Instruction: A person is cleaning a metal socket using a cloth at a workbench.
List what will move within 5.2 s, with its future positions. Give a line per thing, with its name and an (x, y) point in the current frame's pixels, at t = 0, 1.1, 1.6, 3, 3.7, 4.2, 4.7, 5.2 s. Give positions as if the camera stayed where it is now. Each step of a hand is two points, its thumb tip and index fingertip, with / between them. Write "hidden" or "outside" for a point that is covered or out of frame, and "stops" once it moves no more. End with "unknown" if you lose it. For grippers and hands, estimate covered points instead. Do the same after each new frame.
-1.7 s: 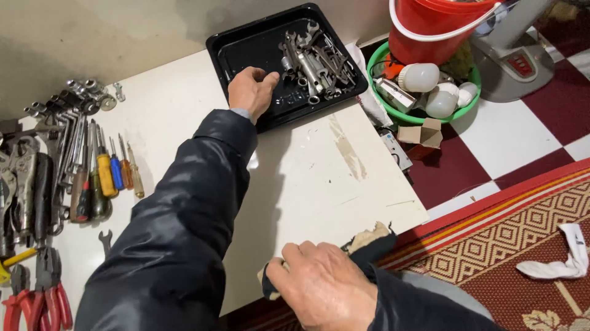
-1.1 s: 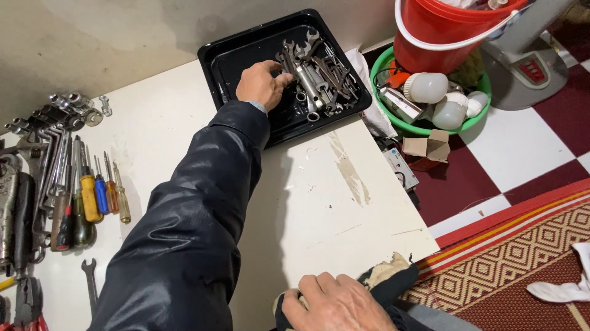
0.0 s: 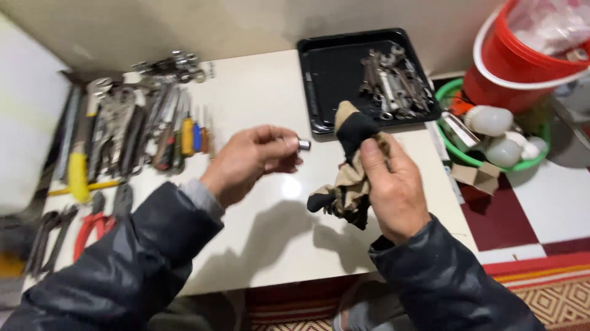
small silver metal socket: (303, 144) hidden hidden (234, 193) (235, 200) (242, 201) (237, 183) hidden
black and beige cloth: (350, 165) (268, 218) (265, 239) (271, 199) (269, 224) (279, 221) (288, 184) (243, 202)
left hand: (300, 142)/(298, 139) (254, 213)/(254, 213) (246, 205)/(249, 197) (226, 187)/(234, 191) (232, 198)/(234, 196) (239, 200)/(239, 199) (237, 190)/(248, 175) (242, 203)/(252, 184)
right hand: (366, 138)/(350, 133) (269, 215)/(264, 204) (251, 199)/(248, 201) (263, 159)/(256, 138) (249, 178)/(239, 161) (263, 185)/(267, 195) (292, 149)/(278, 152) (240, 197)/(236, 171)

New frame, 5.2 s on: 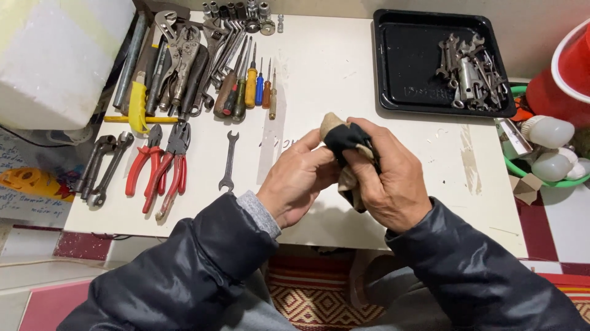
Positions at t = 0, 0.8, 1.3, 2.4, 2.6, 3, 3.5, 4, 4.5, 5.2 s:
black and beige cloth: (348, 154) (359, 165) (360, 168) (371, 203) (359, 178) (372, 201) (364, 188) (360, 179) (373, 203) (360, 177)
left hand: (336, 158)/(348, 141) (339, 150)/(345, 148) (344, 148)/(343, 158) (345, 157)/(339, 162) (342, 144)/(337, 160) (348, 154)/(341, 163) (344, 148)/(332, 165) (343, 147)/(338, 163) (347, 159)/(341, 167) (343, 146)/(335, 174)
right hand: (350, 148)/(346, 122) (358, 149)/(353, 131) (357, 165)/(351, 151) (357, 154)/(345, 141) (354, 172)/(349, 162) (358, 154)/(347, 140) (347, 170)/(356, 164) (352, 174)/(352, 165) (357, 154)/(350, 151) (349, 176)/(349, 164)

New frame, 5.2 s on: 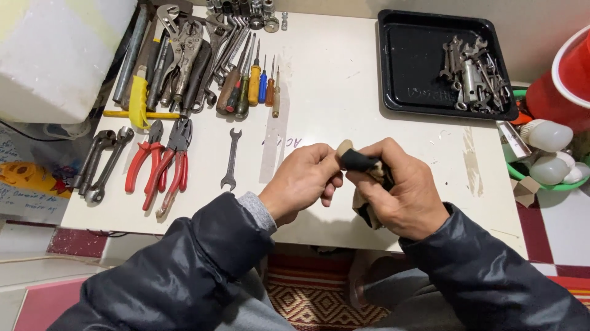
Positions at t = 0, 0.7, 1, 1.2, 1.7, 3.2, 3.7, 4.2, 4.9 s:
black and beige cloth: (366, 177) (369, 182) (372, 193) (381, 207) (367, 190) (364, 171) (368, 177) (362, 177) (368, 175)
left hand: (350, 144)/(340, 173) (345, 152)/(341, 170) (347, 154)/(342, 172) (353, 159)/(352, 161) (345, 145)/(331, 175) (351, 143)/(352, 146) (352, 155)/(347, 162) (341, 145)/(338, 161) (340, 147)/(344, 151)
right hand: (355, 175)/(355, 163) (352, 177)/(364, 166) (356, 167)/(371, 165) (365, 152)/(358, 161) (348, 175)/(362, 169) (365, 155)/(349, 120) (362, 151)/(356, 134) (354, 157)/(344, 146) (361, 146)/(358, 138)

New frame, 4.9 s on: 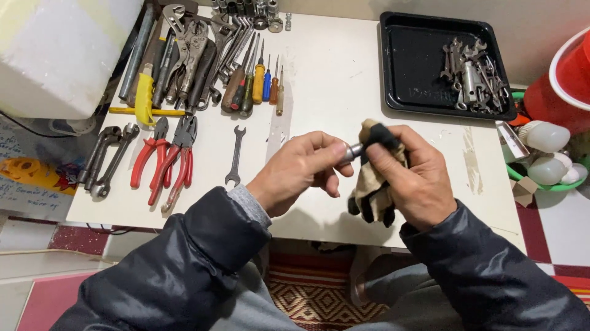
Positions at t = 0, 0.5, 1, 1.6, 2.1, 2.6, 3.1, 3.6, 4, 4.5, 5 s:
small silver metal socket: (352, 153) hidden hidden (345, 143) (347, 144) (349, 144) (344, 149) (341, 134) (342, 132) (344, 134) (357, 145)
black and beige cloth: (372, 175) (370, 184) (361, 178) (382, 172) (366, 167) (369, 162) (362, 168) (363, 173) (363, 169) (373, 164) (377, 162)
left hand: (345, 147)/(348, 151) (355, 154)/(353, 160) (345, 144)/(349, 160) (339, 144)/(345, 144) (342, 138)/(350, 141) (345, 141)/(352, 139) (344, 141)/(352, 123) (343, 139)/(344, 120) (348, 136)/(352, 121) (346, 137)/(350, 128) (355, 145)/(366, 134)
right hand: (365, 146)/(363, 139) (362, 142)/(353, 146) (367, 145)/(348, 145) (400, 118)/(384, 130) (353, 152)/(350, 127) (361, 135)/(358, 123) (354, 145)/(351, 135) (352, 148)/(351, 137) (345, 149)/(345, 139) (342, 147)/(345, 137) (375, 123)/(377, 112)

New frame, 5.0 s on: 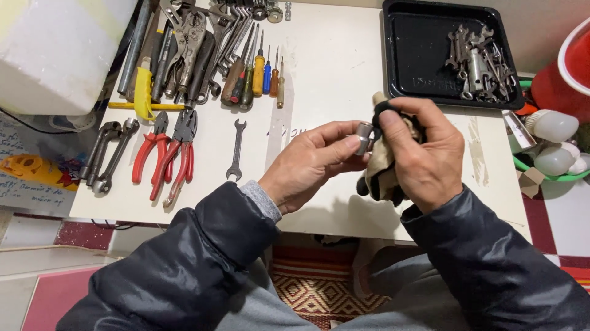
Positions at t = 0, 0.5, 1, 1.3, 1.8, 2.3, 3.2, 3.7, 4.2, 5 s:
small silver metal socket: (362, 138) hidden hidden hidden hidden (361, 133) (355, 119) (347, 133) (331, 131) hidden
black and beige cloth: (383, 154) (365, 157) (369, 158) (375, 150) (366, 162) (382, 160) (357, 152) (376, 156) (360, 144) (380, 141)
left hand: (361, 137)/(371, 126) (356, 133)/(366, 125) (352, 127)/(364, 127) (357, 135)/(367, 129) (350, 123)/(363, 124) (353, 131)/(366, 128) (341, 120)/(358, 121) (341, 129)/(357, 131) (355, 137)/(344, 142) (360, 143)/(373, 159)
right hand: (381, 114)/(383, 103) (369, 127)/(362, 107) (378, 125)/(376, 113) (372, 124)/(373, 109) (367, 126)/(369, 116) (385, 108)/(377, 103) (357, 135)/(355, 124) (376, 111)/(374, 101) (355, 164)/(352, 111) (387, 126)/(385, 119)

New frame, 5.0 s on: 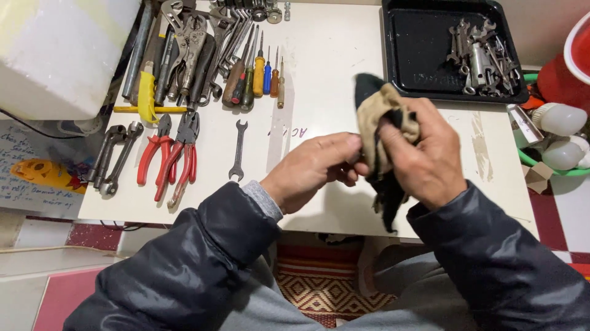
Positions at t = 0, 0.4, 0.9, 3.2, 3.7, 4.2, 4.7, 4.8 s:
black and beige cloth: (380, 138) (382, 141) (378, 149) hidden (356, 190) (437, 240) (436, 249) (436, 250)
left hand: (360, 141)/(374, 157) (360, 138)/(366, 129) (357, 139)/(362, 131) outside (389, 98)/(381, 102) (497, 86)/(460, 93) (509, 83)/(465, 89) (504, 84)/(464, 90)
right hand: (387, 123)/(385, 116) (377, 133)/(384, 91) (366, 144)/(366, 122) unknown

